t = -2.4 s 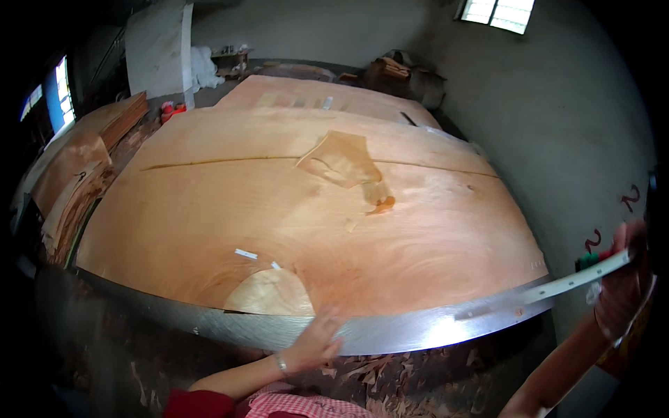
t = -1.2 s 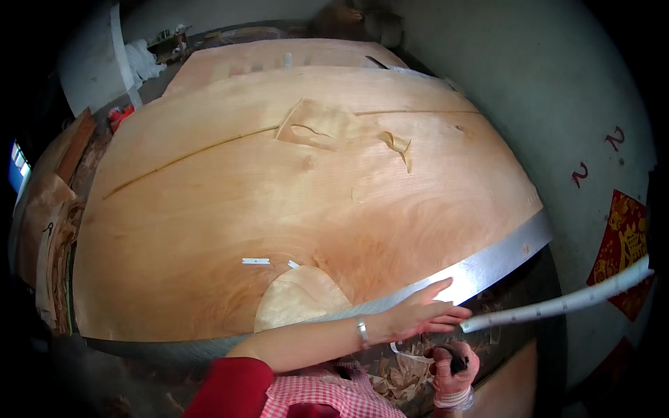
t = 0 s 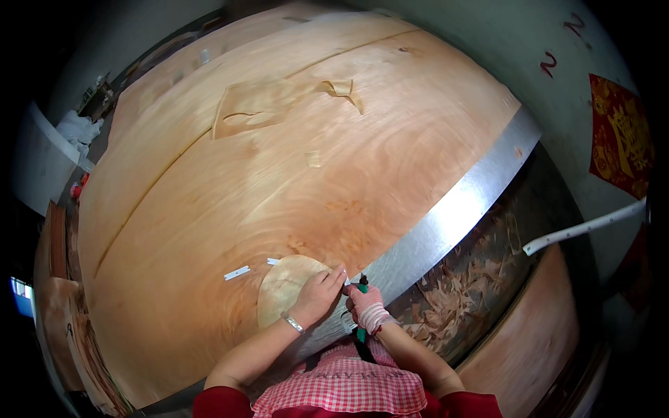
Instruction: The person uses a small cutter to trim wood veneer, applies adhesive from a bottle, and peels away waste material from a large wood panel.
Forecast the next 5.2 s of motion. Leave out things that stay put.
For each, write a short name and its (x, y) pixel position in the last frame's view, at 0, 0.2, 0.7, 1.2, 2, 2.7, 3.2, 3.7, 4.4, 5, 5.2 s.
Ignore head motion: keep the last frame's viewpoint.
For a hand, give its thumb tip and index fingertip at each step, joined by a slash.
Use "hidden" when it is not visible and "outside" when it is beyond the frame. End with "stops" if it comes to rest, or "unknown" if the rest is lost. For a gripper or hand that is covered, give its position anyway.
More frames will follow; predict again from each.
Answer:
green and black cutter: (363, 284) (362, 289) (359, 274) (346, 283) (320, 264) (301, 255) (318, 232) (277, 270) (288, 268) (268, 296) (269, 294)
left hand: (336, 289)/(341, 275) (337, 290)/(343, 276) (316, 286)/(323, 270) (326, 279)/(328, 267) (304, 274)/(301, 256) (287, 289)/(281, 273) (289, 284)/(285, 265) (284, 304)/(271, 290) (296, 325)/(283, 312) (284, 325)/(266, 314) (304, 326)/(280, 317)
right hand: (348, 287)/(348, 294) (350, 293)/(353, 300) (345, 281)/(351, 290) (341, 285)/(351, 285) (313, 272)/(324, 275) (296, 269)/(309, 275) (320, 247)/(326, 239) (276, 283)/(286, 275) (285, 284)/(292, 276) (271, 306)/(283, 301) (270, 308)/(283, 304)

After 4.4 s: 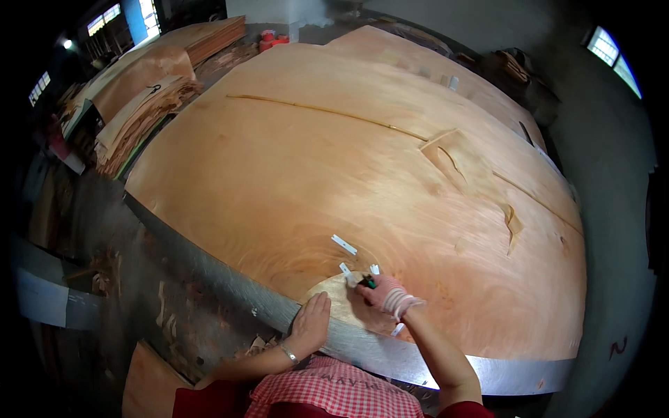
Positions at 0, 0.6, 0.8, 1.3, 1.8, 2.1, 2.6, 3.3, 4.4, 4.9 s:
green and black cutter: (369, 282) (333, 279) (336, 279) (335, 280) (335, 280) (335, 280) (334, 280) (354, 274) (319, 290) (380, 343)
left hand: (325, 317)/(329, 300) (318, 307)/(319, 287) (327, 324)/(324, 300) (320, 315)/(320, 298) (332, 327)/(325, 302) (332, 325)/(325, 302) (318, 310)/(317, 291) (320, 301)/(320, 285) (308, 315)/(303, 295) (317, 331)/(318, 306)
right hand: (355, 288)/(362, 289) (326, 287)/(334, 293) (325, 287)/(333, 295) (326, 289)/(334, 297) (327, 289)/(335, 294) (326, 288)/(335, 293) (327, 288)/(336, 294) (351, 282)/(358, 280) (309, 299)/(320, 306) (366, 349)/(373, 354)

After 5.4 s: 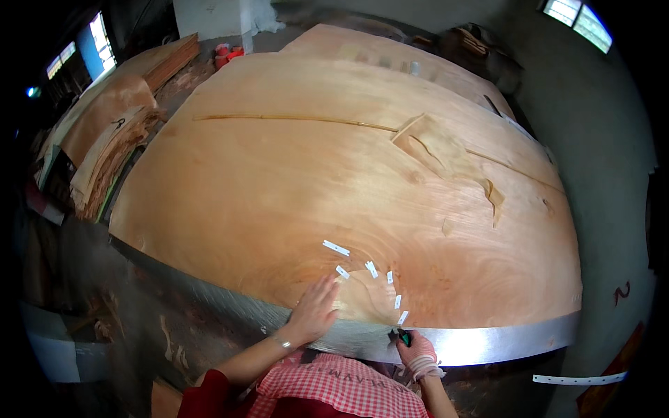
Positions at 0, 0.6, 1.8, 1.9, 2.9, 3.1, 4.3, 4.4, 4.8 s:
green and black cutter: (405, 338) (423, 334) (395, 325) (403, 324) (446, 341) (418, 351) (386, 398) (395, 406) (485, 391)
large wood veneer sheet: (371, 180) (371, 180) (389, 173) (386, 172) (376, 169) (382, 180) (471, 221) stops
wide veneer scrap with cutout: (432, 147) (432, 147) (432, 147) (432, 147) (432, 147) (432, 147) (432, 147) (414, 208) (464, 287)
narrow curled veneer scrap: (493, 198) (493, 198) (493, 198) (493, 198) (493, 198) (493, 198) (493, 198) (493, 198) (400, 263)
left hand: (333, 311)/(331, 284) (287, 314)/(292, 318) (261, 235)/(271, 234) (258, 243)/(268, 241) (250, 282)/(258, 282) (234, 293)/(243, 290) (395, 276)/(407, 259) (402, 270)/(414, 256) (472, 307)/(473, 305)
right hand: (399, 342)/(409, 337) (419, 340)/(429, 337) (396, 328)/(401, 327) (405, 327)/(406, 327) (476, 316)/(468, 315) (451, 327)/(445, 330) (382, 390)/(376, 396) (387, 403)/(382, 407) (479, 386)/(486, 379)

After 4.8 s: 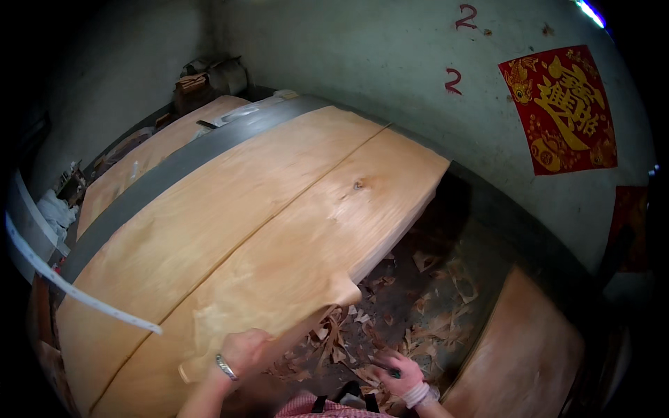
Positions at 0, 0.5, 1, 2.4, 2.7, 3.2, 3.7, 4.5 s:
green and black cutter: (390, 370) (378, 267) (394, 200) (350, 213) (359, 214) (344, 207) (366, 188) (372, 188)
wide veneer scrap with cutout: (267, 319) (329, 227) (344, 179) (366, 168) (367, 163) (368, 169) (369, 163) (367, 163)
narrow curled veneer scrap: (193, 368) (291, 256) (215, 277) (204, 273) stops
left hand: (263, 344)/(264, 340) (293, 251)/(299, 253) (178, 250)/(172, 246) (339, 218)/(329, 212) (358, 211)/(347, 204) (365, 218)/(355, 209) (367, 214)/(355, 208) (366, 201)/(359, 195)
right hand: (375, 374)/(376, 362) (370, 272)/(372, 266) (388, 205)/(390, 205) (356, 214)/(359, 214) (366, 212)/(367, 212) (353, 197)/(350, 196) (372, 193)/(369, 189) (377, 189)/(373, 185)

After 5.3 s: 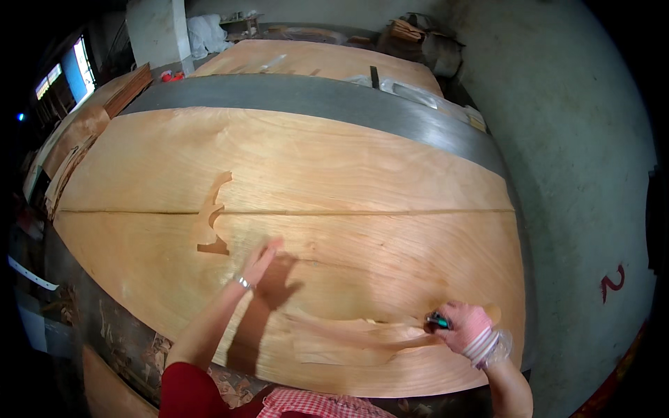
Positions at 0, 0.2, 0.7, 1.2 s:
green and black cutter: (439, 321) (420, 280) (392, 233) (308, 255)
wide veneer scrap with cutout: (366, 340) (352, 321) (348, 276) (352, 281)
left hand: (275, 254)/(279, 238) (281, 288)/(285, 268) (294, 247)/(288, 227) (292, 251)/(293, 245)
right hand: (429, 330)/(435, 320) (414, 293)/(421, 287) (394, 239)/(399, 232) (307, 267)/(317, 268)

